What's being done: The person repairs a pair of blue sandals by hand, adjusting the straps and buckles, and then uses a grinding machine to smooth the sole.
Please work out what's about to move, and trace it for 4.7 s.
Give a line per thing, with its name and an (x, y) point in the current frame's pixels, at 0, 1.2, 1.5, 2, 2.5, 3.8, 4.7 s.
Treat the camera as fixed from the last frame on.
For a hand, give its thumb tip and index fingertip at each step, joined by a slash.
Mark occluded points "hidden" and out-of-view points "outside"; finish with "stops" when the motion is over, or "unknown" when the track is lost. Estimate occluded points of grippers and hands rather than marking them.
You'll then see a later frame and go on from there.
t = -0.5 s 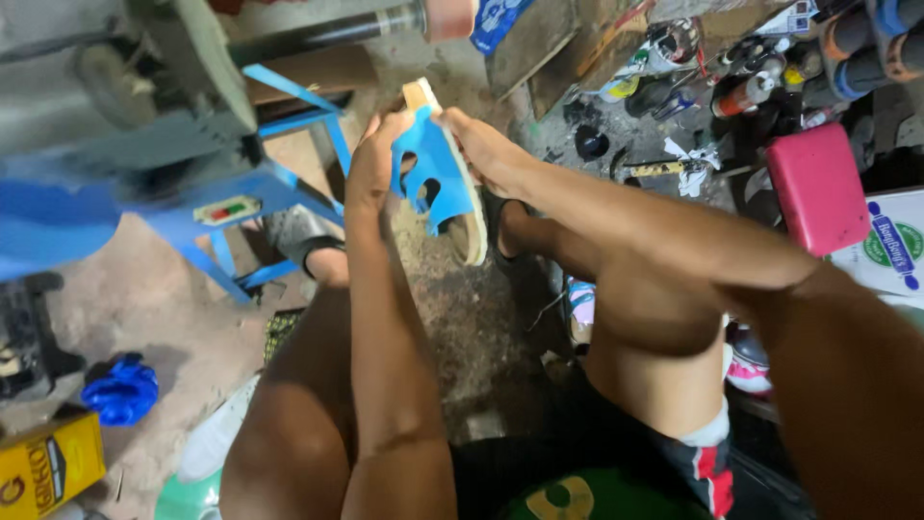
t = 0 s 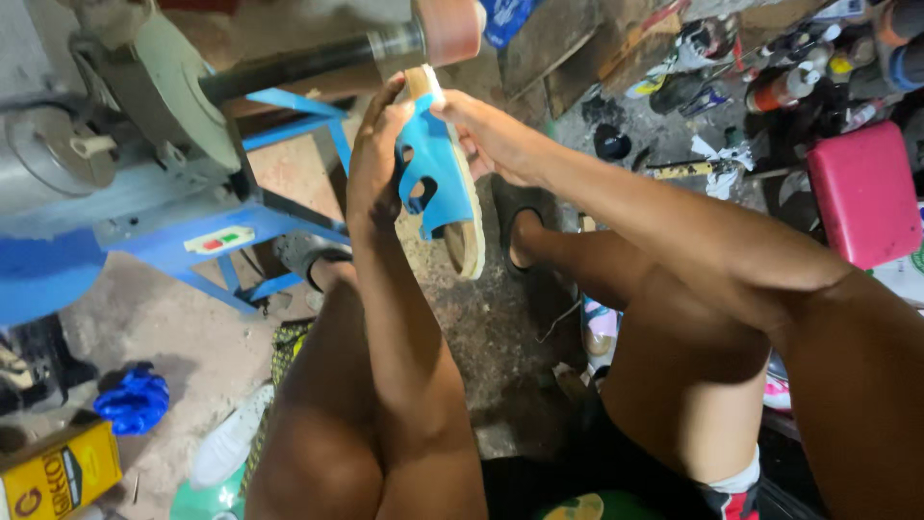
left hand: (411, 101)/(417, 64) (395, 79)/(406, 48) (393, 100)/(402, 51) (396, 108)/(396, 51) (398, 85)/(405, 41) (401, 87)/(407, 46) (411, 94)/(404, 37)
right hand: (425, 95)/(405, 98) (422, 82)/(407, 89) (430, 108)/(401, 84) (429, 124)/(399, 88) (419, 98)/(398, 90) (426, 92)/(405, 87) (433, 114)/(403, 85)

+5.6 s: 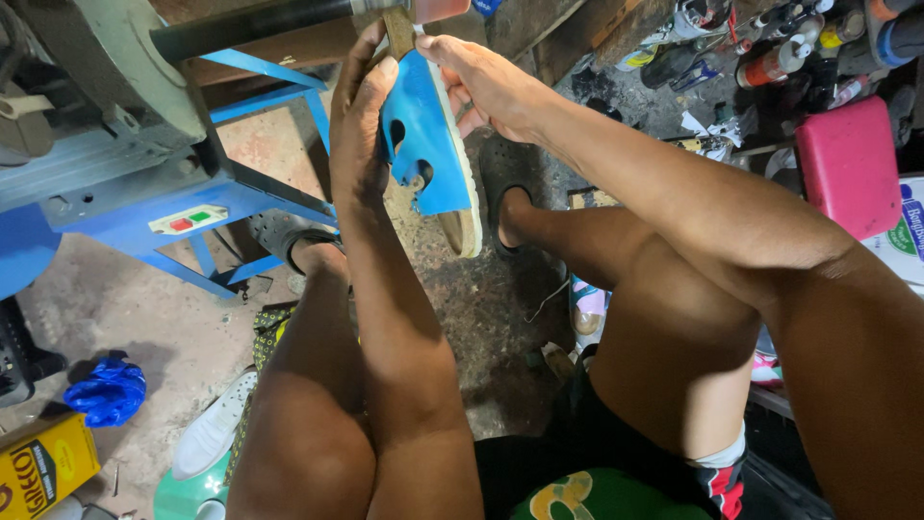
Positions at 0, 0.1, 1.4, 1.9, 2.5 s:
left hand: (391, 50)/outside (388, 53)/(389, 0) (411, 78)/(387, 1) (401, 55)/outside (409, 79)/outside
right hand: (402, 24)/(394, 63) (404, 25)/(393, 64) (415, 56)/(393, 57) (409, 37)/(396, 54) (414, 55)/(396, 57)

